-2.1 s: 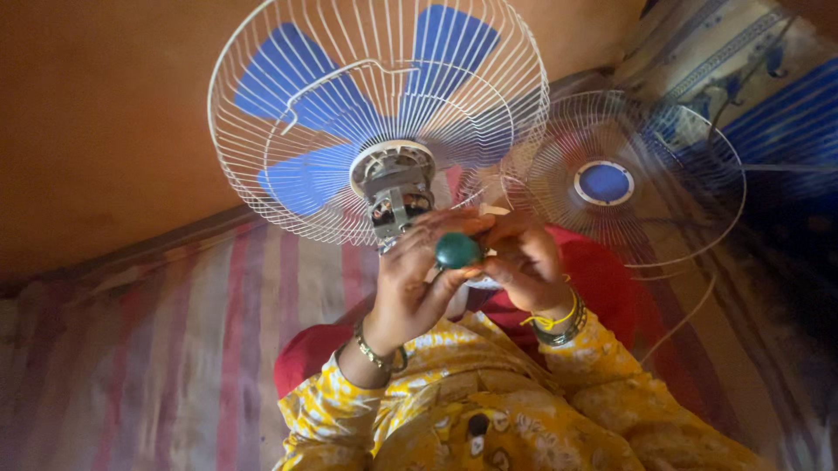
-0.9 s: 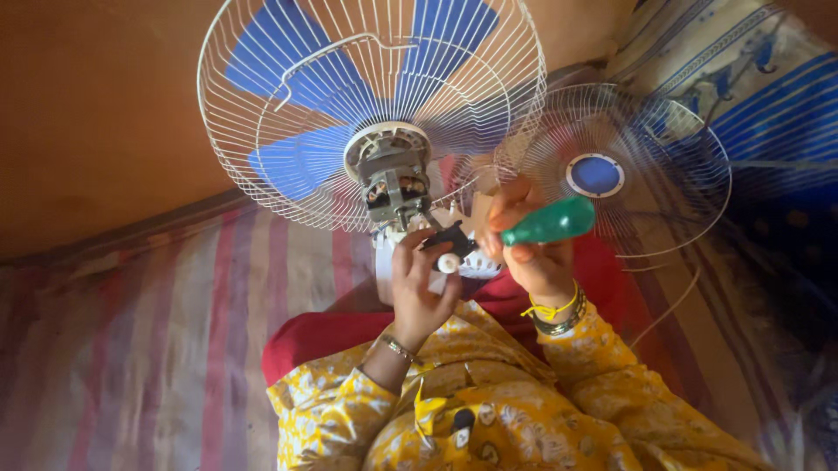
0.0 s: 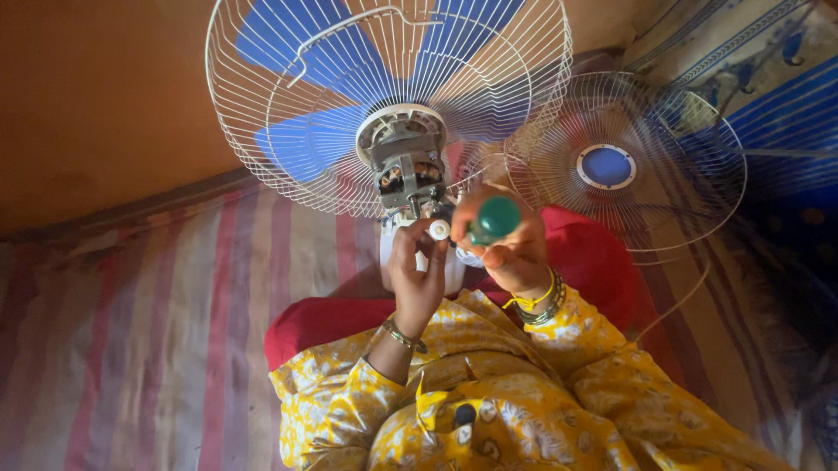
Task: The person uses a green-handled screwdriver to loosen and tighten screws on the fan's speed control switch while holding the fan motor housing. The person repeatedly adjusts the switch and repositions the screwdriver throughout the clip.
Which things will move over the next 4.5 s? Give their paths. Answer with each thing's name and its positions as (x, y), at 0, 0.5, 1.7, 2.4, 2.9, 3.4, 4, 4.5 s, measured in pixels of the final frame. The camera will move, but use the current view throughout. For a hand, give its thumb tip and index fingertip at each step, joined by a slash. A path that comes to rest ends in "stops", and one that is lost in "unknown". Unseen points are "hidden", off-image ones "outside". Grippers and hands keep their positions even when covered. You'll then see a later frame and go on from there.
green-handled screwdriver: (492, 222) (497, 236) (502, 234) (463, 198) (482, 191) (493, 206) (500, 205) (494, 208)
left hand: (444, 240)/(432, 223) (451, 250)/(441, 254) (490, 254)/(496, 223) (478, 234)/(473, 206) (478, 229)/(478, 191) (485, 238)/(487, 203) (444, 219)/(448, 202) (472, 236)/(460, 229)
right hand: (489, 260)/(463, 229) (508, 240)/(492, 220) (494, 237)/(482, 226) (469, 238)/(474, 200) (474, 220)/(474, 210) (471, 227)/(482, 219) (474, 225)/(477, 218) (473, 222)/(472, 215)

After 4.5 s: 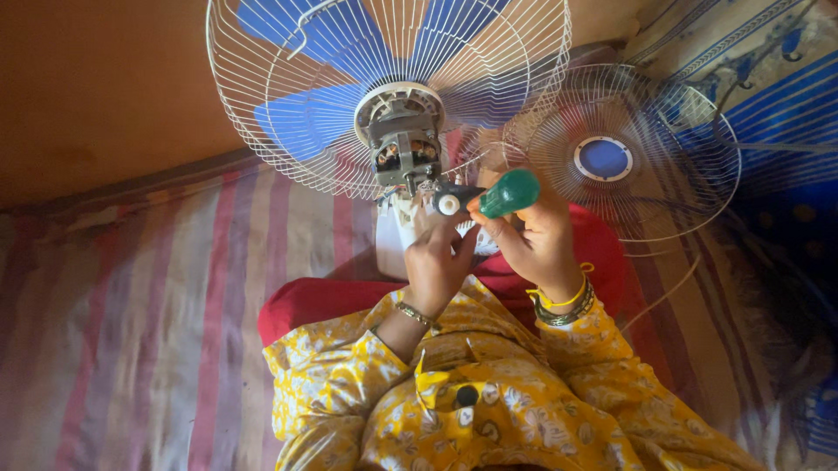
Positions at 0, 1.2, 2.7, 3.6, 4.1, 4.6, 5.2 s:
green-handled screwdriver: (503, 198) (534, 178) (526, 172) (561, 172) (580, 180) (489, 182) (477, 179)
black gearbox with white knob: (454, 203) (444, 199) (455, 209) (462, 207) (450, 217) (444, 218) (438, 216)
left hand: (476, 228)/(465, 220) (467, 217)/(457, 212) (377, 218)/(377, 217) (372, 253)/(374, 249) (344, 219)/(337, 211) (430, 195)/(436, 175) (428, 195)/(438, 179)
right hand: (481, 211)/(480, 205) (506, 201)/(503, 189) (495, 199)/(496, 187) (514, 195)/(517, 184) (510, 197)/(518, 182) (460, 195)/(459, 188) (451, 194)/(450, 188)

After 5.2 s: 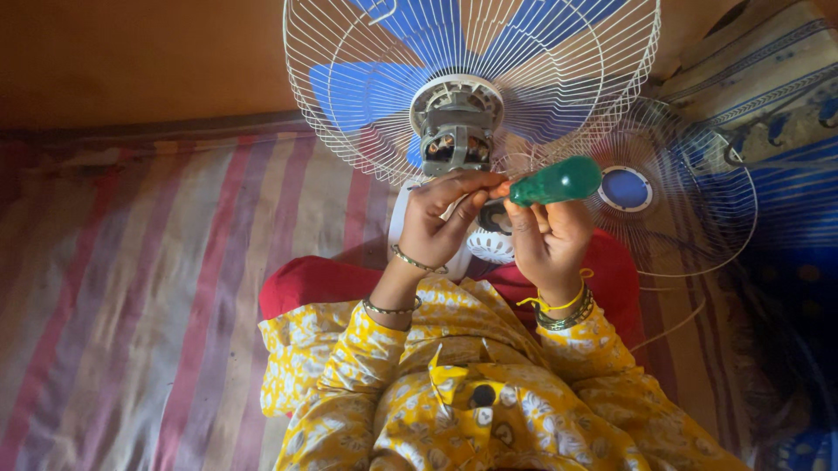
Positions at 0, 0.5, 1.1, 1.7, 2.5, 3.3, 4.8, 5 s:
green-handled screwdriver: (542, 186) (537, 189) (549, 183) (564, 187) (568, 186) (547, 192) (540, 142) (544, 150)
black gearbox with white knob: (494, 216) (495, 215) (504, 214) (508, 214) (507, 212) (501, 211) (521, 204) (510, 214)
left hand: (486, 193)/(498, 179) (480, 195)/(493, 179) (511, 234)/(495, 190) (511, 233)/(498, 192) (508, 231)/(496, 190) (501, 224)/(491, 181) (511, 196)/(501, 182) (509, 196)/(501, 185)
right hand: (511, 196)/(512, 190) (510, 199)/(510, 193) (520, 194)/(520, 187) (530, 195)/(533, 192) (531, 197)/(533, 193) (512, 203)/(520, 180) (498, 214)/(506, 177) (523, 211)/(554, 155)

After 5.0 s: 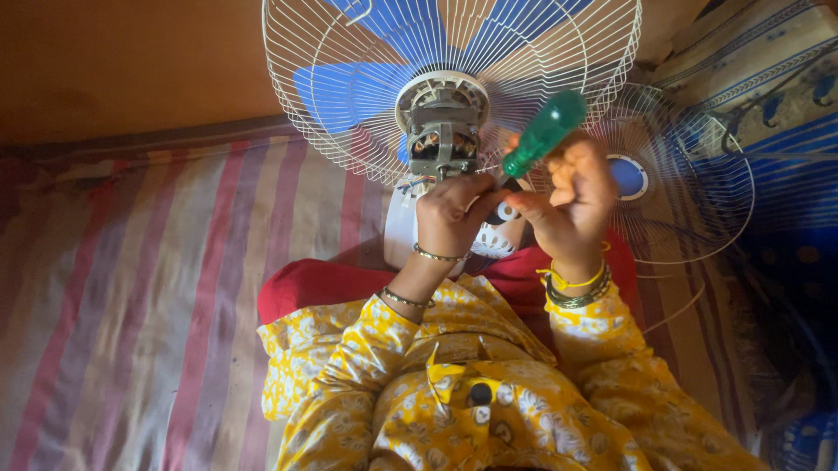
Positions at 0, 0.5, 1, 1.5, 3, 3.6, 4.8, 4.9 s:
green-handled screwdriver: (534, 144) (515, 151) (556, 173) (578, 178) (550, 149) (549, 168) stops
black gearbox with white knob: (503, 209) (506, 210) (521, 190) (533, 173) (514, 152) (501, 171) stops
left hand: (501, 192)/(492, 180) (496, 205)/(489, 139) (545, 205)/(554, 159) (523, 181)/(550, 139) (492, 187)/(493, 188) (477, 191)/(490, 185) stops
right hand: (512, 207)/(542, 149) (499, 174)/(518, 140) (562, 197)/(569, 163) (572, 189)/(574, 164) (521, 155)/(531, 153) (518, 185)/(514, 152) stops

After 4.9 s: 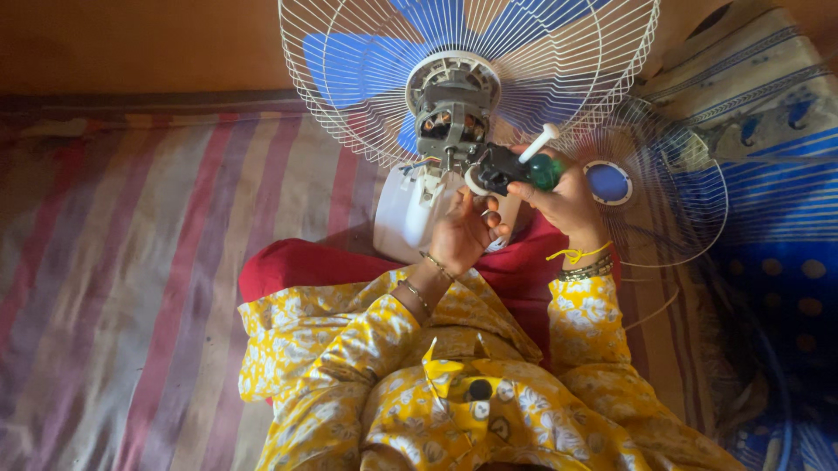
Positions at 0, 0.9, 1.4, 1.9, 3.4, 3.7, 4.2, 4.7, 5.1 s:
green-handled screwdriver: (541, 174) (533, 179) (533, 176) (534, 174) (531, 174) (531, 176) (530, 176) (519, 187) (503, 204)
black gearbox with white knob: (498, 170) (490, 173) (491, 170) (491, 170) (489, 170) (490, 169) (490, 171) (481, 174) (468, 185)
left hand: (466, 193)/(479, 187) (455, 191)/(473, 193) (452, 179)/(475, 197) (461, 181)/(481, 179) (452, 177)/(477, 184) (462, 193)/(472, 188) (461, 185)/(483, 188) (451, 185)/(449, 181) (480, 230)/(435, 176)
right hand: (511, 186)/(515, 154) (506, 192)/(507, 161) (506, 190)/(507, 155) (506, 189)/(509, 154) (504, 189)/(508, 154) (504, 188)/(508, 152) (504, 189)/(508, 155) (493, 195)/(503, 159) (473, 214)/(493, 191)

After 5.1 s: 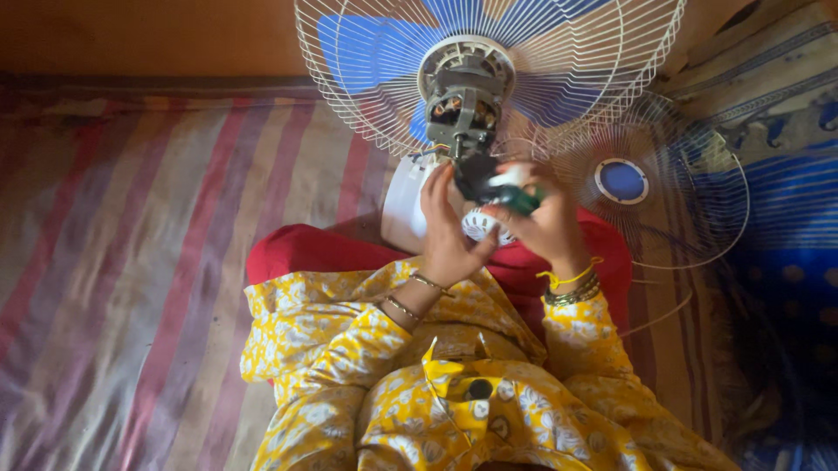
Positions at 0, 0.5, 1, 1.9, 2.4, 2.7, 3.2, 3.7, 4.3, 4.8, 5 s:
green-handled screwdriver: (516, 200) (497, 189) (447, 168) (438, 174) (427, 180) (423, 181) (428, 180) (426, 185) (425, 185) stops
black gearbox with white knob: (481, 179) (427, 168) (392, 139) (383, 139) (391, 139) (389, 134) (395, 132) (406, 127) stops
table fan with blue blades: (466, 73) (466, 73) (456, 70) (440, 53) (453, 59) (455, 65) (458, 67) (458, 65) (466, 66) stops
left hand: (491, 226)/(447, 170) (432, 184)/(408, 162) (378, 150)/(362, 124) (406, 151)/(365, 131) (408, 155)/(376, 129) (413, 166)/(372, 109) (428, 172)/(357, 99) (411, 169)/(412, 118) (413, 164)/(411, 112) stops
right hand: (485, 209)/(506, 186) (463, 191)/(466, 183) (412, 171)/(418, 159) (413, 165)/(409, 163) (408, 166)/(411, 162) (406, 167)/(411, 163) (408, 167)/(407, 162) (414, 169)/(415, 157) (412, 166)/(417, 153) (407, 163)/(407, 149) (410, 163)/(409, 150)

